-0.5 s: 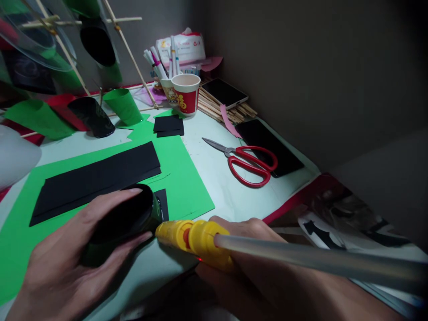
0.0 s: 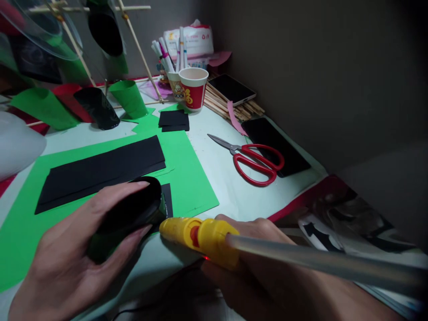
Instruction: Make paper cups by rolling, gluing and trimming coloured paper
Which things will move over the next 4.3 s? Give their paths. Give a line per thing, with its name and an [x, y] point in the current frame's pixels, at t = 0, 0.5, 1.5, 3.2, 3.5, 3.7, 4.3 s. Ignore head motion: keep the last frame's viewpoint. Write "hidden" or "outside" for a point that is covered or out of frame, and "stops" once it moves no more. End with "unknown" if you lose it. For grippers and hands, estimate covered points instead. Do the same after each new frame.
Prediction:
yellow hot glue gun: hidden [193, 245] [212, 231] [189, 174] [201, 185] [203, 199] [203, 241]

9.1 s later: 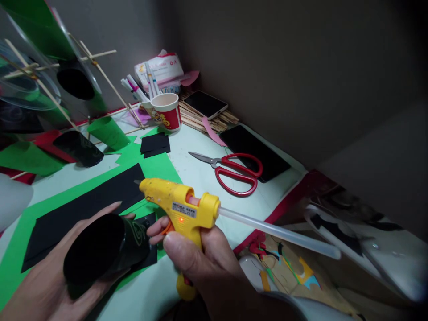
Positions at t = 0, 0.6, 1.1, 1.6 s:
yellow hot glue gun: hidden hidden [182, 211] [195, 189]
small black paper square: hidden hidden [141, 246] [113, 250]

